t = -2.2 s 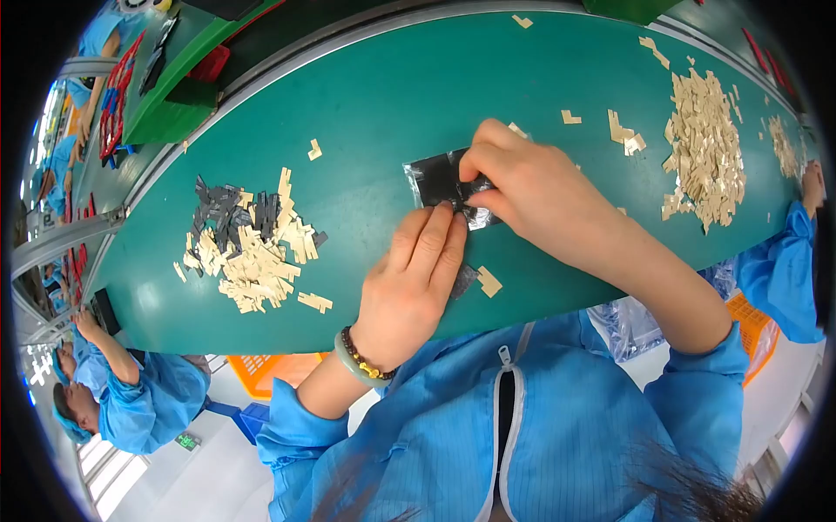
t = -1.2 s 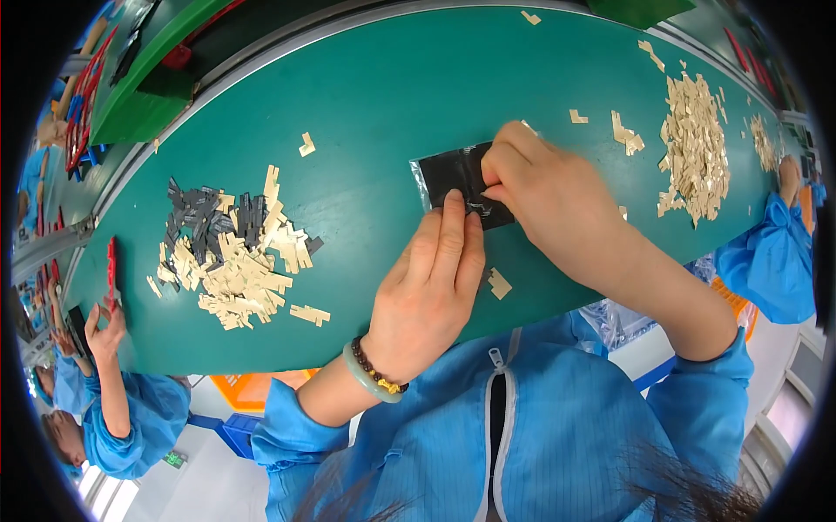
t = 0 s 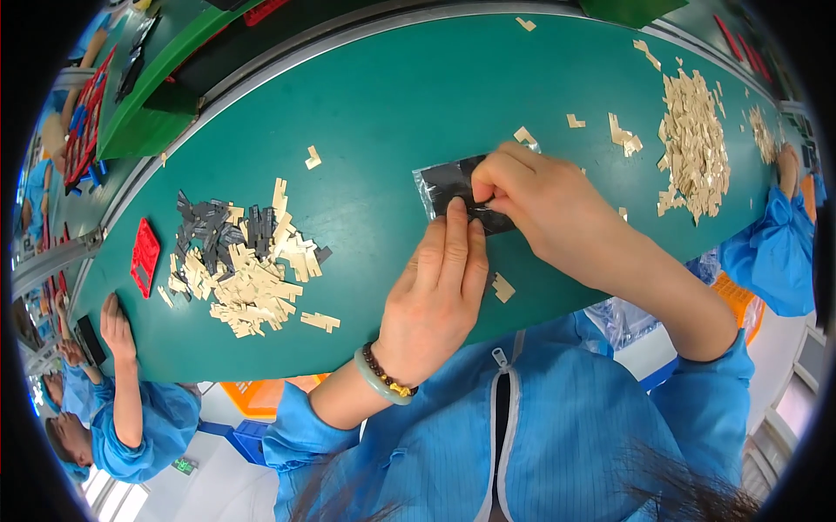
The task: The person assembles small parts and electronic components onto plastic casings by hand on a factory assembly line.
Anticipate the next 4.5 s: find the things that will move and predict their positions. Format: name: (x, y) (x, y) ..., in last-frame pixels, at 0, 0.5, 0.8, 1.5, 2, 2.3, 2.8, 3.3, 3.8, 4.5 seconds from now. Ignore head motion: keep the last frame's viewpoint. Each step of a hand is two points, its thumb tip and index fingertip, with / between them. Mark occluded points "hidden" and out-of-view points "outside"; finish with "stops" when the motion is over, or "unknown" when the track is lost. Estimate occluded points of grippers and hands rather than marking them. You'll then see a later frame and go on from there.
right hand: (509, 203)/(493, 189) (504, 194)/(507, 182) (502, 212)/(515, 200) (499, 196)/(514, 192) (521, 217)/(535, 204) (504, 209)/(513, 196) (498, 207)/(510, 195) (502, 202)/(511, 194) (498, 199)/(513, 192) (528, 220)/(502, 176)

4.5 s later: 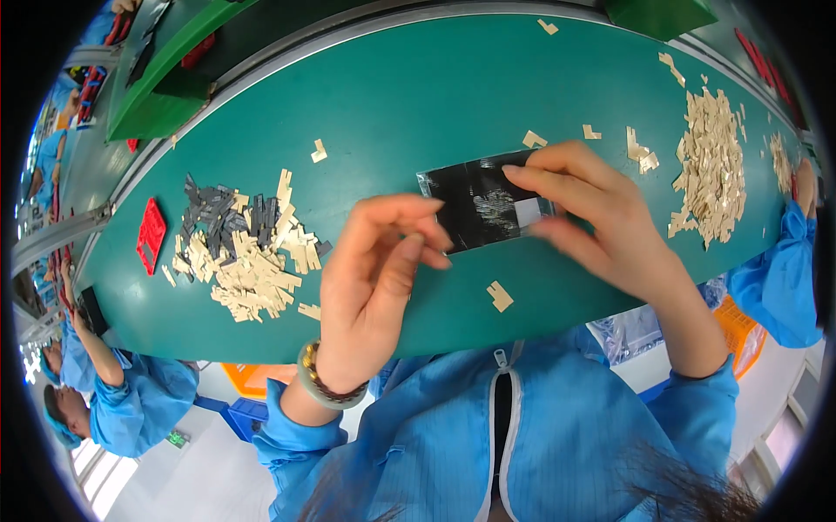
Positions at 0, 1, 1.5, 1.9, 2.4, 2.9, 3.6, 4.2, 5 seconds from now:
red casing with window: (150, 236) (150, 236) (150, 236) (150, 236) (150, 236) (150, 236) (150, 236) (141, 218) (396, 113)
red back casing: hidden hidden hidden hidden (121, 141) (121, 141) (118, 151) (331, 313) (376, 250)
left hand: (402, 230)/(428, 198) (473, 276)/(497, 237) (475, 276)/(511, 235) (476, 282)/(512, 240) (480, 267)/(517, 224) (290, 292)/(283, 270) (131, 161)/(127, 152) (375, 345)/(379, 332) (163, 251)/(161, 254)
right hand: (535, 231)/(511, 184) (535, 207)/(543, 204) (539, 209)/(545, 200) (535, 214)/(542, 196) (533, 189)/(543, 130) unknown

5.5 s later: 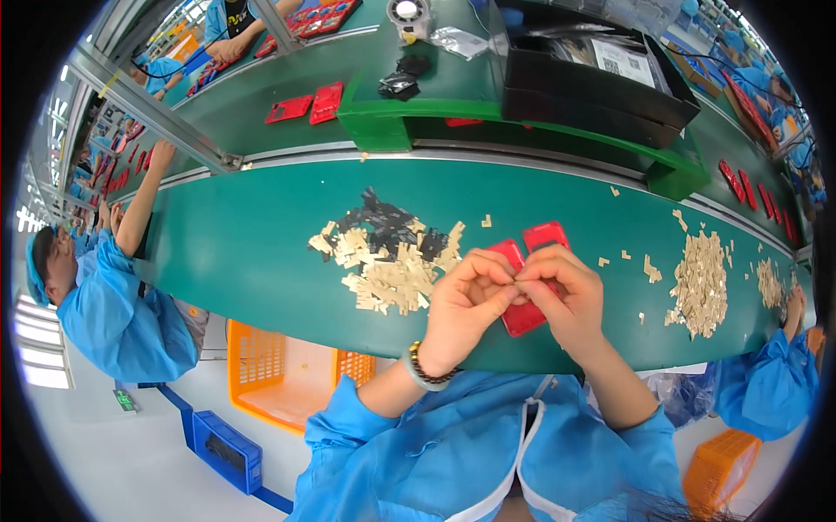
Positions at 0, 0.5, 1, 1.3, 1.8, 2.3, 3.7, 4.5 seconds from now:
red casing with window: (551, 251) (551, 251) (551, 251) (551, 251) (551, 251) (551, 251) (552, 276) (551, 277)
small black adhesive strip: (515, 281) (533, 275) (561, 319) (568, 315) (551, 308) (553, 260) (538, 239) (537, 239)
left hand: (513, 294)/(510, 269) (523, 297)/(527, 288) (551, 324)/(554, 320) (552, 325)/(560, 314) (535, 321)/(550, 307) (529, 272)/(535, 245) (537, 289)/(543, 261) (533, 291)/(541, 264)
right hand: (521, 286)/(520, 277) (549, 283)/(551, 263) (558, 310)/(552, 303) (629, 266)/(631, 262) (551, 320)/(566, 307) (559, 279)/(568, 268) (546, 238)/(550, 240) (546, 237)/(548, 239)

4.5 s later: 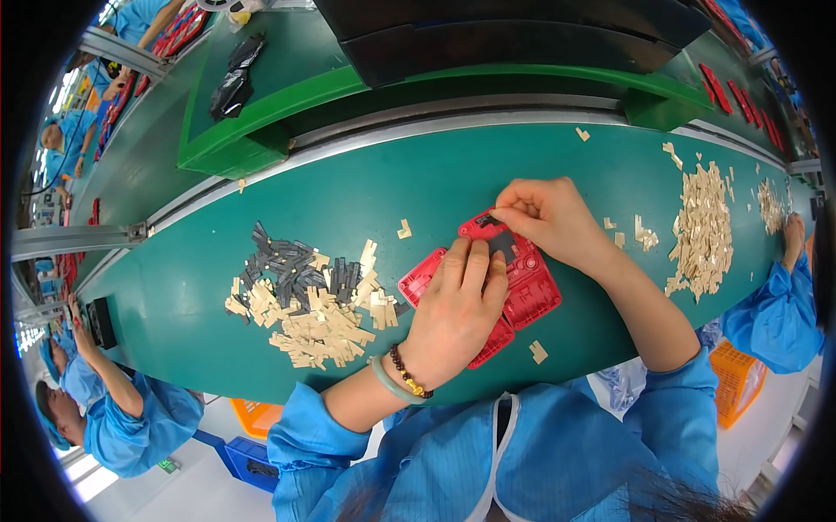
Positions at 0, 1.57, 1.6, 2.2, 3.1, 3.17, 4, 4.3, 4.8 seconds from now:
red casing with window: (513, 268) (525, 283) (526, 283) (526, 284) (524, 274) (506, 294) (133, 194) (112, 224) (112, 224)
red back casing: (457, 309) (457, 309) (457, 309) (457, 309) (457, 309) (457, 309) (552, 238) (479, 318) (472, 326)
red back casing: hidden hidden hidden hidden hidden hidden (553, 203) (570, 231) (570, 231)
left hand: (493, 288)/(496, 257) (498, 283)/(499, 254) (497, 283)/(498, 254) (495, 267)/(497, 243) (544, 315)/(546, 258) (506, 332)/(518, 287) (174, 187)/(168, 178) (429, 383)/(428, 363) (388, 414)/(393, 403)
right hand: (498, 214)/(502, 214) (510, 216)/(511, 193) (512, 215)/(511, 192) (522, 249)/(523, 229) (543, 309)/(553, 290) (532, 325)/(538, 303) (541, 302)/(544, 245) (487, 373)/(462, 341) (492, 347)/(471, 336)

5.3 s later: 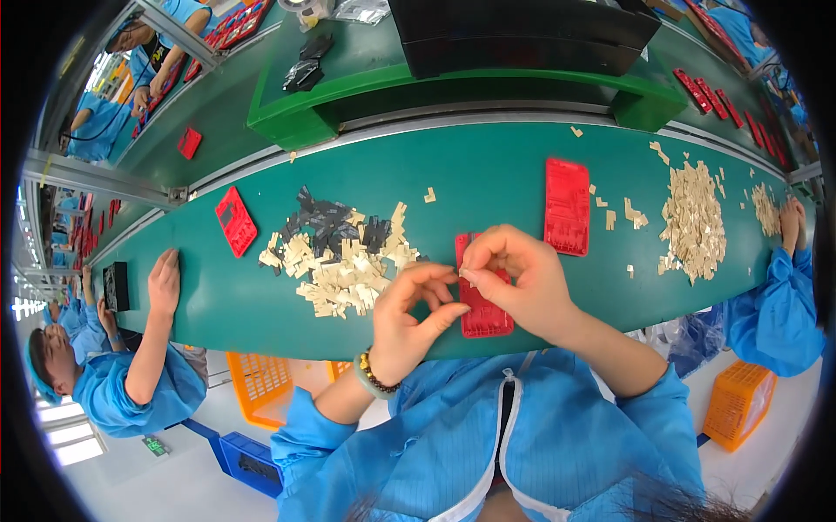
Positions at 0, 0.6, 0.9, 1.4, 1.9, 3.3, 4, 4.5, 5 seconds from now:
red back casing: (483, 287) (484, 282) (487, 281) (487, 281) (487, 281) (488, 305) stops
small black adhesive strip: hidden (434, 211) (465, 225) (480, 268) hidden (480, 264) (473, 264) stops
left hand: (464, 306)/(452, 276) (424, 211)/(429, 195) (443, 235)/(450, 224) (473, 292)/(470, 279) (493, 347)/(503, 339) (485, 328)/(485, 293) stops
right hand: (468, 271)/(473, 269) (501, 313)/(493, 283) (515, 294)/(509, 260) (494, 279)/(494, 266) (596, 247)/(596, 238) (490, 258)/(490, 263) (484, 260)/(489, 263) (485, 260)/(489, 265) (480, 268)/(486, 260)

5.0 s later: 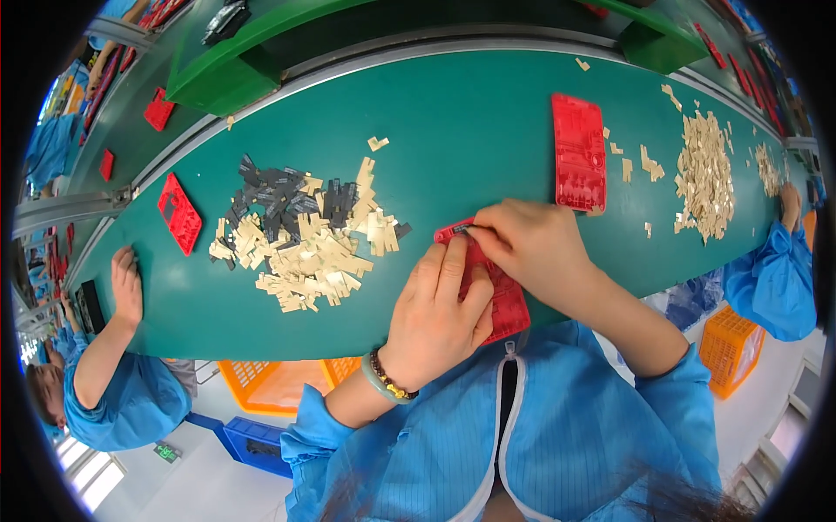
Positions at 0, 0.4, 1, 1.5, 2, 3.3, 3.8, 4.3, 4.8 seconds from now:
red back casing: (489, 281) (488, 272) (498, 275) (124, 127) (126, 138) stops
red casing with window: (179, 214) (179, 214) (179, 214) (179, 214) (170, 219) (478, 274) stops
small beige-backed adhesive strip: hidden hidden hidden hidden hidden (405, 202) (465, 241) (473, 264) hidden
left hand: (479, 303)/(480, 267) (480, 279)/(479, 236) (513, 292)/(492, 231) (132, 156)/(123, 132) (187, 251)/(180, 230) (414, 224)/(420, 215) (471, 298)/(472, 294) (458, 285)/(463, 259) (425, 222)/(437, 202)
right hand: (475, 233)/(481, 222) (502, 245)/(504, 217) (527, 322)/(523, 309) (546, 245)/(545, 212) (468, 241)/(448, 221) (415, 208)/(416, 202) (478, 244)/(469, 228) (476, 284)/(495, 256) (508, 284)/(515, 267)

